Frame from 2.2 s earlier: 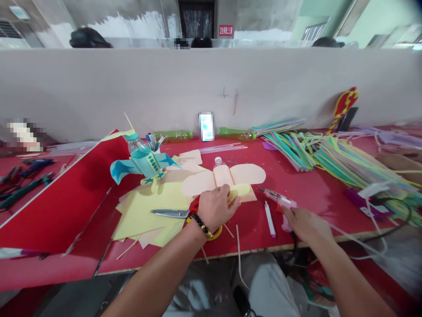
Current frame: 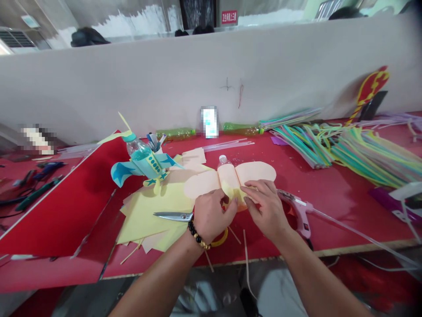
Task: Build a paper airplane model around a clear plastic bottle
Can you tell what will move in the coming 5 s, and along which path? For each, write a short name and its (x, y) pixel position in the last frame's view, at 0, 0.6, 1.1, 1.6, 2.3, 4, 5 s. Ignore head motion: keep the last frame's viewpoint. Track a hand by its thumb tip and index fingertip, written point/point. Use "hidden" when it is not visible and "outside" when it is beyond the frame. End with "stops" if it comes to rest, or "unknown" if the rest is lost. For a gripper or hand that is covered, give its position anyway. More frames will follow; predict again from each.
left hand: (234, 199)/(227, 204) (222, 194)/(229, 187) (231, 189)/(235, 189) (232, 190)/(226, 189) (230, 191)/(233, 190) (229, 191)/(233, 190) (215, 173)/(214, 177)
right hand: (248, 198)/(239, 190) (236, 203)/(240, 195) (235, 200)/(239, 201) (237, 200)/(241, 205) (235, 200)/(239, 206) (255, 205)/(263, 190) (240, 210)/(249, 197)

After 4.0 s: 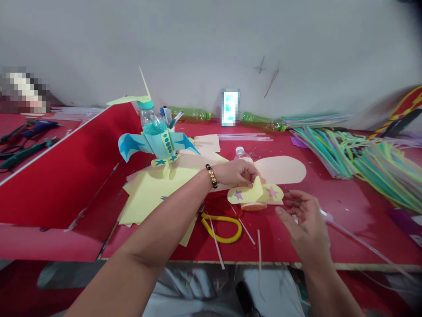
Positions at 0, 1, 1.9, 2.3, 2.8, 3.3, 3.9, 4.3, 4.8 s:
bottle airplane with peach paper wings: (247, 164) (247, 172) (250, 170) (249, 171) (247, 172) (246, 174) (247, 174) (250, 175) (256, 174)
left hand: (251, 187)/(255, 187) (240, 165)/(236, 169) (251, 177)/(250, 176) (248, 184)/(249, 181) (243, 184)/(248, 177) (152, 164)/(152, 159) (154, 161)/(154, 159) (238, 194)/(230, 186) (251, 198)/(256, 178)
right hand: (280, 207)/(290, 192) (260, 210)/(269, 197) (254, 201)/(272, 190) (254, 205)/(270, 191) (248, 204)/(265, 189) (248, 202)/(264, 190) (249, 203)/(265, 191) (252, 204)/(267, 192) (261, 208)/(264, 202)

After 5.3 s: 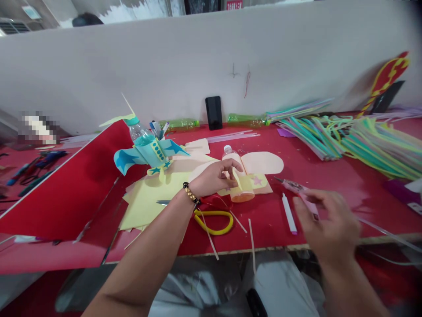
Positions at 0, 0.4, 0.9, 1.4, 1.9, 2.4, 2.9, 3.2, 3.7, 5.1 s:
pink hot glue gun: (305, 194) (309, 197) (318, 201) (325, 211) (293, 198) (285, 199) (284, 198) (288, 200) (281, 213) (276, 211)
left hand: (237, 185)/(241, 173) (244, 193)/(240, 173) (244, 192)/(240, 173) (241, 189)/(239, 171) (245, 189)/(238, 173) (244, 188)/(239, 174) (243, 187)/(238, 173) (242, 183)/(238, 174) (239, 177)/(243, 174) (236, 176)/(243, 175)
right hand: (298, 199)/(303, 194) (304, 203)/(316, 209) (315, 212)/(322, 216) (314, 227)/(311, 219) (288, 217)/(284, 200) (284, 215)/(281, 197) (281, 214)/(279, 197) (285, 218)/(284, 200) (281, 230)/(279, 210) (278, 230)/(275, 211)

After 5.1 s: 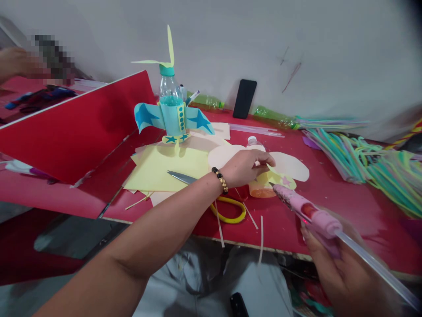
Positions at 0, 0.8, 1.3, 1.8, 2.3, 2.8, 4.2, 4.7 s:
pink hot glue gun: (310, 215) (307, 212) (325, 216) (343, 221) (350, 224) (354, 195) (352, 218) (328, 206)
bottle airplane with peach paper wings: (257, 153) (256, 151) (257, 151) (259, 152) (265, 156) (268, 155) (270, 164) (272, 164)
left hand: (265, 167)/(273, 168) (267, 166)/(274, 168) (267, 166)/(274, 169) (258, 168)/(269, 167) (255, 168)/(265, 164) (258, 153)/(261, 152) (275, 174)/(276, 169) (274, 172)/(271, 168)

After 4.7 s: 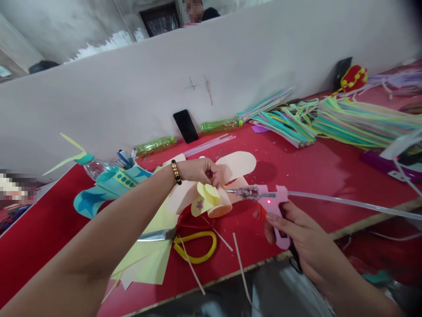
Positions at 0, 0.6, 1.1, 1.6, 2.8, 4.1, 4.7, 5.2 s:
pink hot glue gun: (269, 199) (260, 194) (255, 191) (254, 190) (259, 198) (287, 210) (290, 211) (291, 213)
left hand: (215, 192)/(214, 188) (216, 191)/(214, 189) (219, 189)/(213, 188) (218, 189)/(213, 188) (218, 189)/(213, 188) (219, 197)/(219, 183) (219, 200)/(219, 183) (220, 195)/(225, 184)
right hand: (267, 212)/(268, 215) (259, 207)/(261, 208) (254, 202)/(258, 206) (253, 201)/(256, 202) (258, 212)/(262, 213) (289, 226)/(291, 232) (290, 225)/(294, 234) (292, 229)/(298, 240)

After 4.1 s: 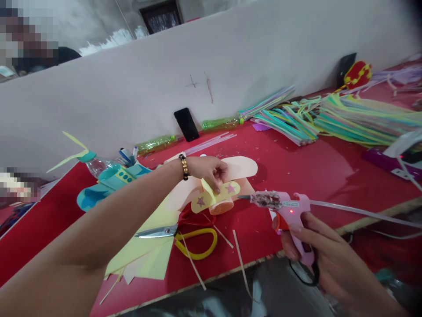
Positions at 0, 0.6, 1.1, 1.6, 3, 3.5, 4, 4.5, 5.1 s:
pink hot glue gun: (288, 207) (290, 208) (292, 210) (291, 214) (285, 234) (230, 237) (211, 226) (207, 221) (204, 223)
bottle airplane with peach paper wings: (216, 186) (217, 186) (215, 186) (210, 182) (207, 188) (205, 192) stops
yellow paper tail fin: (210, 190) (211, 191) (213, 189) (215, 192) (219, 188) (224, 185) stops
left hand: (219, 195)/(220, 181) (220, 198)/(220, 181) (221, 193)/(226, 182) (217, 174)/(218, 171) (207, 195)/(215, 194) (214, 190)/(214, 188) (217, 190)/(210, 186) stops
right hand: (290, 224)/(292, 229) (290, 222)/(294, 231) (292, 226)/(298, 237) (291, 229)/(300, 242) (278, 258)/(278, 250) (248, 256)/(234, 229) (236, 248)/(216, 224) (235, 241)/(212, 216) (233, 239)/(210, 218)

